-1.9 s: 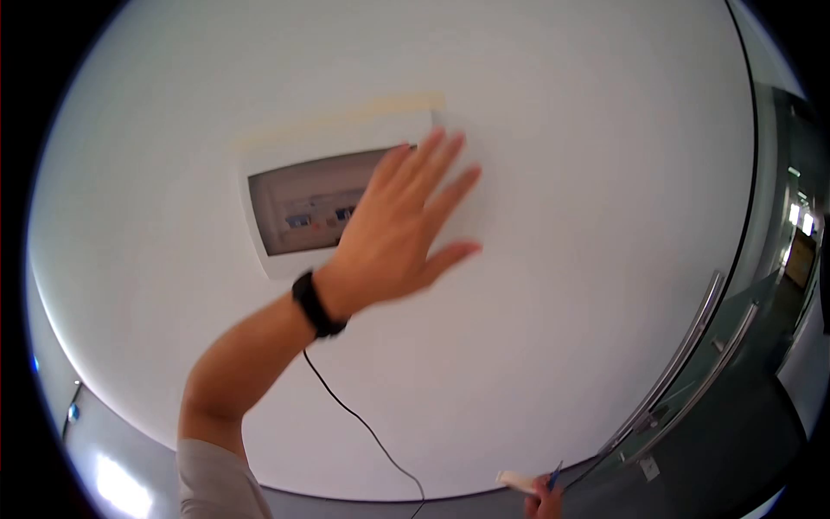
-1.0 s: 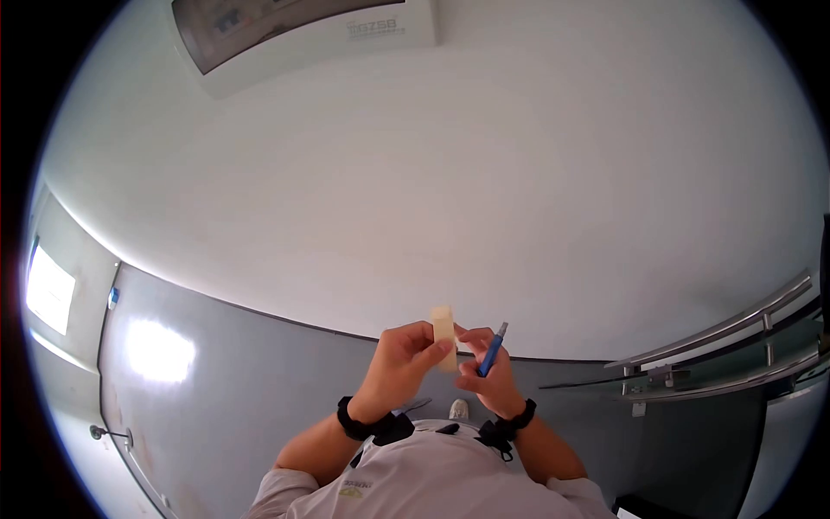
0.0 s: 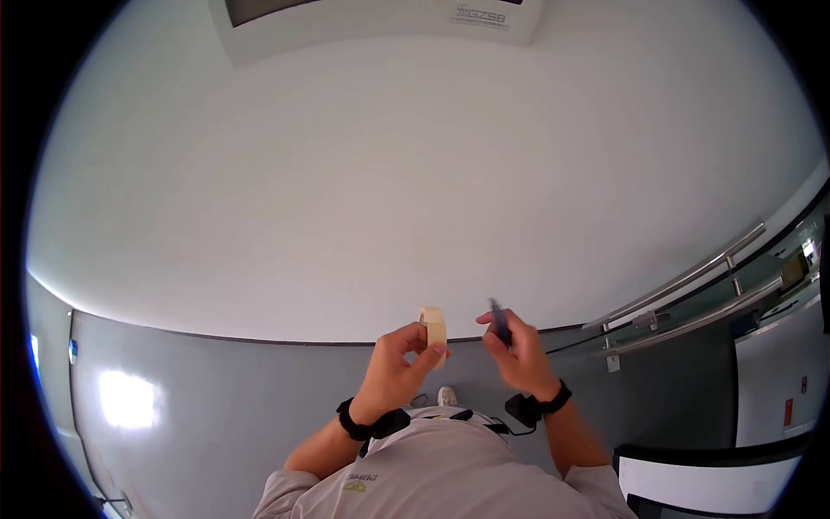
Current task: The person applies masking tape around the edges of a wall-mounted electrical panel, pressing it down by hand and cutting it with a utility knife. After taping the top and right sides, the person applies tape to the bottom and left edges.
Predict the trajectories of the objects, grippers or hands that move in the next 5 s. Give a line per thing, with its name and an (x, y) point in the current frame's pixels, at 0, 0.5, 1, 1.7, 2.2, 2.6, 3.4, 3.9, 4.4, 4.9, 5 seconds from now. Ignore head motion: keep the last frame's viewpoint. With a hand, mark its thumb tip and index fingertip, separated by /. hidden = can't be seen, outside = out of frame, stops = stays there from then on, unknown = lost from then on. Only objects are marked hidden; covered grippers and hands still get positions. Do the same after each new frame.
roll of beige masking tape: (434, 332) (419, 347) (424, 343) (455, 323) (583, 304) (668, 250) hidden hidden hidden hidden hidden
blue utility knife: (501, 323) (459, 307) (458, 307) (487, 282) (675, 224) (789, 111) hidden hidden hidden hidden hidden
left hand: (440, 342)/(442, 344) (430, 364)/(425, 362) (434, 362)/(425, 359) (460, 357)/(449, 344) (570, 329)/(561, 311) (617, 306)/(626, 285) unknown
right hand: (488, 329)/(485, 317) (440, 343)/(449, 323) (451, 322)/(456, 316) (480, 296)/(490, 286) (657, 225)/(669, 228) (767, 109)/(786, 135) unknown

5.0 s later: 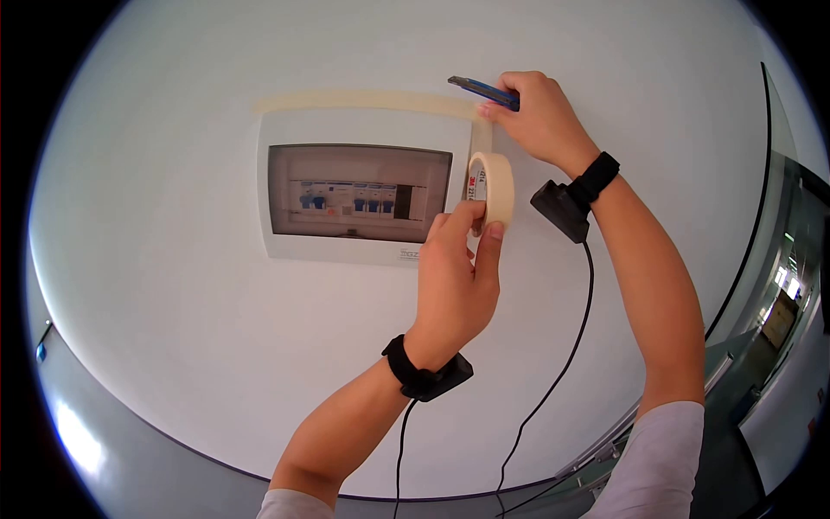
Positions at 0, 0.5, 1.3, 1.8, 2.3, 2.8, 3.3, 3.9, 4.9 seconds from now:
roll of beige masking tape: (490, 189) (490, 192) (488, 194) (480, 234) (465, 302) (462, 306) (459, 305) (455, 298) hidden
blue utility knife: (486, 91) (484, 89) (487, 68) (491, 70) (490, 72) (491, 74) hidden hidden hidden
left hand: (498, 219)/(496, 214) (497, 221)/(494, 217) (494, 222)/(492, 220) (482, 258)/(479, 264) (463, 325)/(468, 327) (464, 322)/(466, 334) (459, 304)/(460, 338) (456, 295)/(447, 329) (457, 299)/(457, 277)
right hand: (483, 108)/(502, 104) (482, 106)/(507, 104) (478, 110)/(516, 95) (481, 114)/(524, 103) (482, 113)/(524, 103) (482, 111)/(523, 102) (481, 115)/(519, 109) stops

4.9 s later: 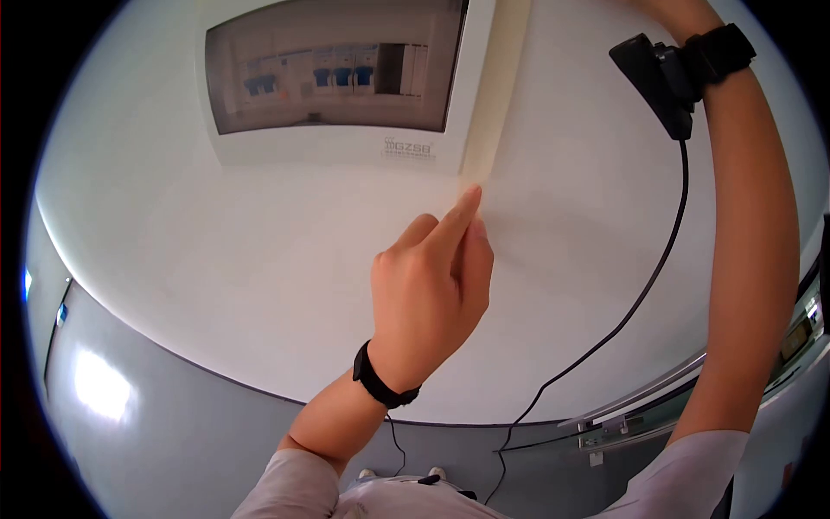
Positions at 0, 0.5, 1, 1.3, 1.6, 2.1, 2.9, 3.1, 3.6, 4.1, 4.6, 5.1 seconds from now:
blue utility knife: hidden hidden hidden hidden hidden hidden outside outside outside (595, 20) (571, 14) (588, 30)
left hand: (474, 224)/(476, 189) (478, 214)/(476, 187) (474, 210)/(473, 184) (475, 206)/(473, 183) (474, 205)/(472, 180) (480, 202)/(471, 175) (502, 190)/(493, 171) (512, 184)/(504, 166) (510, 188)/(504, 173) (502, 186)/(498, 170) unknown
right hand: outside outside outside outside outside outside (540, 3)/(588, 11) (537, 5)/(590, 19) (557, 2)/(621, 22) (607, 22)/(613, 28) (587, 25)/(592, 26) (606, 37)/(609, 33)

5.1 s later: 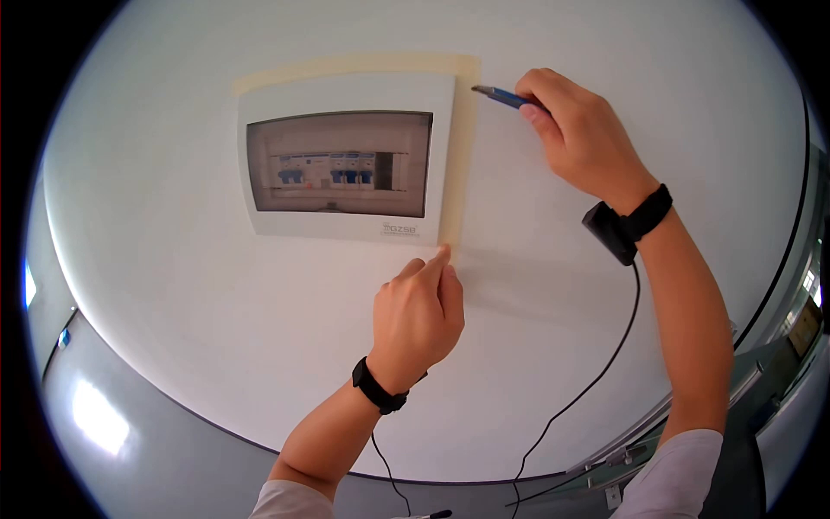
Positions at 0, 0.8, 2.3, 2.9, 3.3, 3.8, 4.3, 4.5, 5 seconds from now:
blue utility knife: (508, 99) (482, 111) (505, 149) (492, 98) (489, 159) (486, 349) (472, 344) (476, 344) (464, 348)
left hand: (448, 268)/(447, 250) (448, 270)/(447, 251) (442, 270)/(442, 253) (439, 271)/(441, 253) (443, 272)/(443, 254) (449, 270)/(448, 258) (470, 137)/(451, 125) (487, 137)/(470, 129) (233, 198)/(243, 203)
right hand: (528, 101)/(530, 96) (503, 118)/(504, 113) (499, 159)/(512, 155) (464, 124)/(525, 123) (463, 187)/(520, 186) (448, 342)/(456, 314) (441, 339)/(443, 325) (445, 338)/(447, 324) (438, 342)/(440, 320)

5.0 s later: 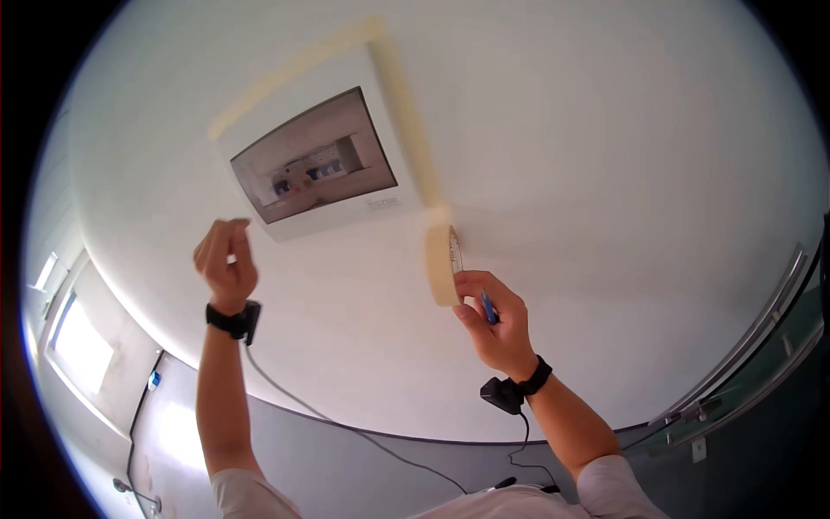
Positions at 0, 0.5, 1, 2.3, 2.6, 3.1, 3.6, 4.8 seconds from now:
roll of beige masking tape: (445, 265) (444, 262) (445, 261) (447, 264) (447, 265) (453, 256) (464, 255) (466, 256)
blue utility knife: (488, 306) (487, 312) (493, 310) (492, 307) (495, 307) (501, 301) (512, 302) (510, 302)
left hand: (235, 220)/(245, 220) (132, 247)/(135, 248) (238, 349)/(238, 356) (349, 60)/(349, 42) (373, 83)/(387, 80) (415, 183)/(424, 178) (429, 200)/(451, 197) (406, 148)/(443, 118)
right hand: (458, 304)/(455, 280) (457, 300)/(456, 281) (460, 297)/(457, 280) (463, 296)/(460, 285) (465, 298)/(463, 288) (467, 295)/(466, 284) (479, 292)/(475, 279) (477, 293)/(473, 278)

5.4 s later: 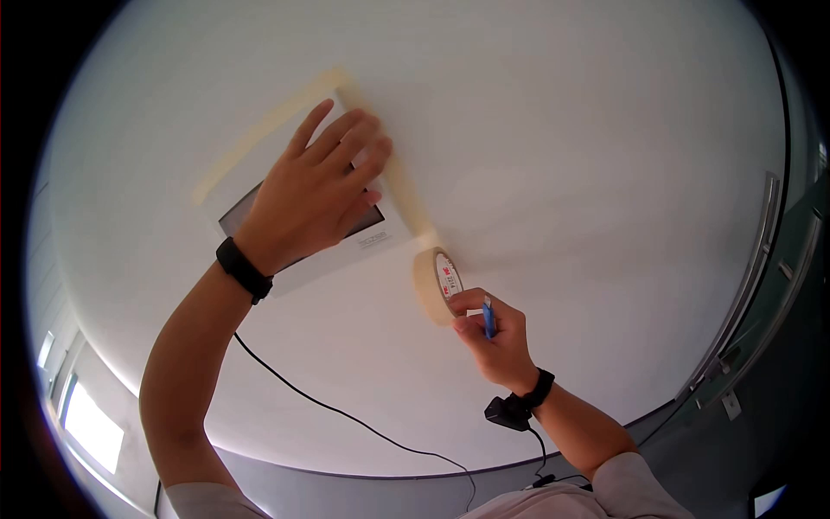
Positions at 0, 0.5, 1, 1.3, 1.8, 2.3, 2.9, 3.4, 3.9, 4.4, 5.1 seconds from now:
roll of beige masking tape: (438, 285) (442, 287) (447, 284) (451, 290) (463, 302) (471, 300) (443, 278) (443, 278) (443, 278) (491, 259) (496, 268)
blue utility knife: (489, 318) (493, 316) (496, 312) (493, 312) (490, 306) (490, 301) (541, 318) (549, 368) (581, 369) (527, 231) (431, 216)
left hand: (362, 184)/(389, 140) (372, 192)/(387, 134) (397, 273)/(435, 227) (402, 270)/(439, 228) (407, 284)/(435, 234) (403, 279)/(428, 224) (389, 147)/(385, 71) (336, 255)/(317, 218) (424, 293)/(404, 284) (422, 296)/(409, 284) (424, 289)/(417, 288)
right hand: (453, 316)/(451, 305) (457, 312)/(454, 304) (462, 305)/(456, 298) (464, 302)/(457, 296) (461, 298)/(455, 299) (464, 306)/(453, 300) (509, 306)/(503, 291) (551, 373)/(549, 385) (590, 376)/(579, 364) (531, 235)/(524, 223) (448, 207)/(422, 202)

